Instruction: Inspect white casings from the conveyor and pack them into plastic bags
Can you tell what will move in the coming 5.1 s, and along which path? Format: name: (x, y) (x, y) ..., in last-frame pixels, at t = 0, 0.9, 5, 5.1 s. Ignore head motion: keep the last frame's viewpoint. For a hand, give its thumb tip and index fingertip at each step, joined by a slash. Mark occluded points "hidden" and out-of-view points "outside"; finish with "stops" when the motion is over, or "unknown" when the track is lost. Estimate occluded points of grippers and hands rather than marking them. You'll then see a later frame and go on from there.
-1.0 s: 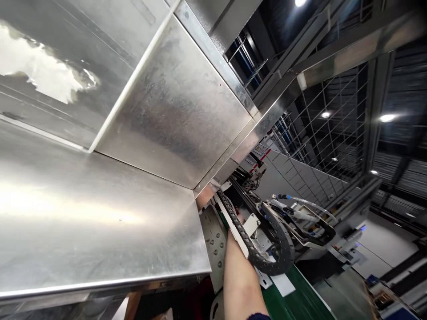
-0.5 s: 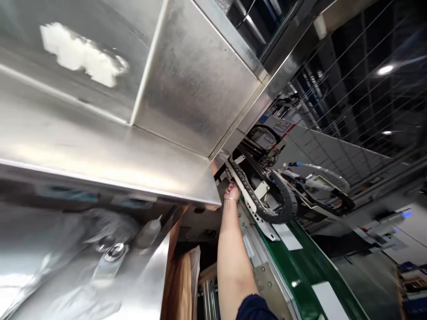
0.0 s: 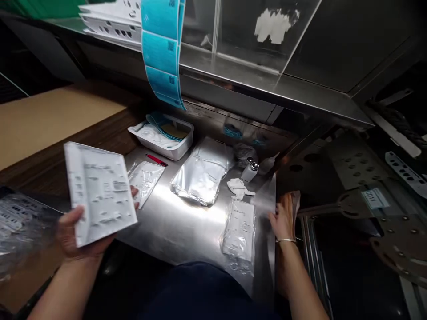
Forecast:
white plastic casing: (100, 193) (161, 197) hidden hidden
left hand: (93, 200)/(113, 182) (158, 201)/(165, 188) unknown
right hand: (264, 210)/(268, 206) (192, 182)/(197, 184) unknown

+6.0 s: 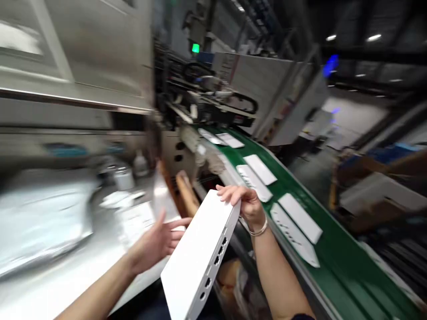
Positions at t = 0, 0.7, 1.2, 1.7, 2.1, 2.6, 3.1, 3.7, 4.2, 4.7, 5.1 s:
white plastic casing: (200, 253) outside (23, 268) (19, 265) (39, 250) (25, 257) (23, 254) (3, 259) (5, 268) outside outside
small white wipe: hidden (123, 203) (123, 203) (123, 203) (123, 203) (123, 203) (123, 203) hidden hidden (116, 204) (131, 192)
left hand: (175, 216)/(194, 224) outside outside/(31, 249) outside/(25, 247) (23, 311)/(26, 240) outside outside/(22, 239) outside outside outside outside
right hand: (234, 203)/(234, 207) (39, 271)/(41, 271) (64, 250)/(65, 251) (62, 246)/(60, 250) unknown

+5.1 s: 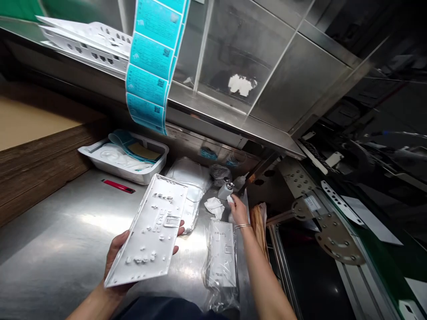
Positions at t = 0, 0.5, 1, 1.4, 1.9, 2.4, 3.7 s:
white plastic casing: (150, 231) (164, 210) (155, 209) (145, 203) (114, 223) (129, 229) (153, 204)
clear plastic bag: hidden hidden hidden hidden (170, 208) (177, 208) (187, 193)
small white wipe: (230, 200) (231, 184) (178, 217) (170, 218) hidden hidden hidden
left hand: (129, 224)/(152, 208) (138, 211)/(178, 204) (131, 213)/(165, 199) (122, 209)/(152, 191) (85, 224)/(127, 204) (104, 234)/(138, 213) (145, 202)/(163, 192)
right hand: (231, 200)/(230, 194) (231, 184)/(230, 184) (176, 223)/(172, 211) (174, 219)/(171, 218) (177, 223)/(177, 219) (170, 211)/(179, 212) (202, 183)/(200, 191)

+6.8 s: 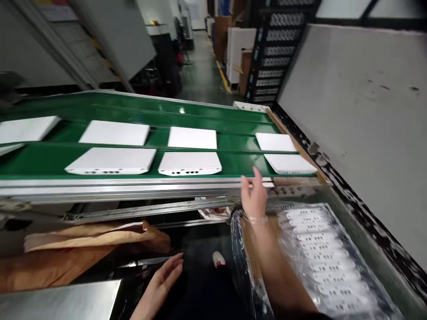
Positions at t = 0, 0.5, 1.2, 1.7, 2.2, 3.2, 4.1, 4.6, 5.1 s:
white plastic casing: (190, 163) (183, 174) hidden hidden hidden hidden hidden outside hidden
right hand: (248, 184)/(256, 174) (205, 170)/(208, 163) unknown

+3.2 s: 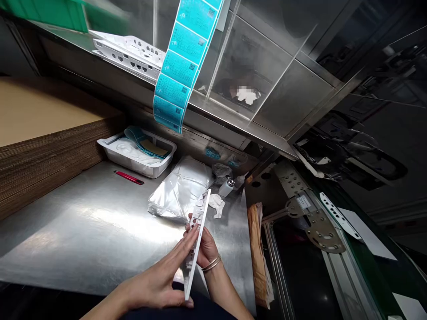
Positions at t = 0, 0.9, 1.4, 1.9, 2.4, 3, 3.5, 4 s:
white plastic casing: (197, 244) (184, 243) (200, 227) (193, 233) (186, 240) (127, 230) (116, 226) (134, 221)
clear plastic bag: hidden hidden (181, 195) (181, 195) (181, 195) (184, 198) (178, 201) (175, 202)
left hand: (190, 302)/(197, 232) (178, 222)/(186, 218) (185, 214)/(193, 216) unknown
right hand: (199, 226)/(192, 217) (202, 229)/(200, 221) (216, 219)/(207, 217) (211, 220)/(207, 217) (197, 230)/(194, 224) (193, 205)/(192, 210) (183, 208)/(187, 210) (178, 206)/(179, 211)

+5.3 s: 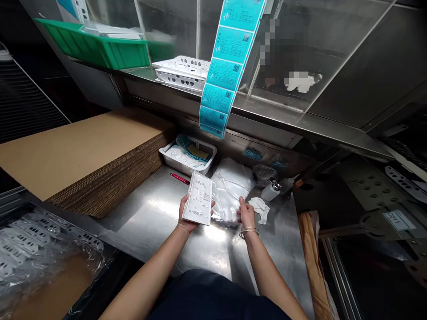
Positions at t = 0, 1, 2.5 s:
white plastic casing: (199, 198) (211, 203) hidden
clear plastic bag: (227, 201) (231, 212) hidden
left hand: (189, 195)/(203, 189) (195, 205)/(214, 197) unknown
right hand: (238, 197)/(238, 204) (223, 203)/(225, 204) outside

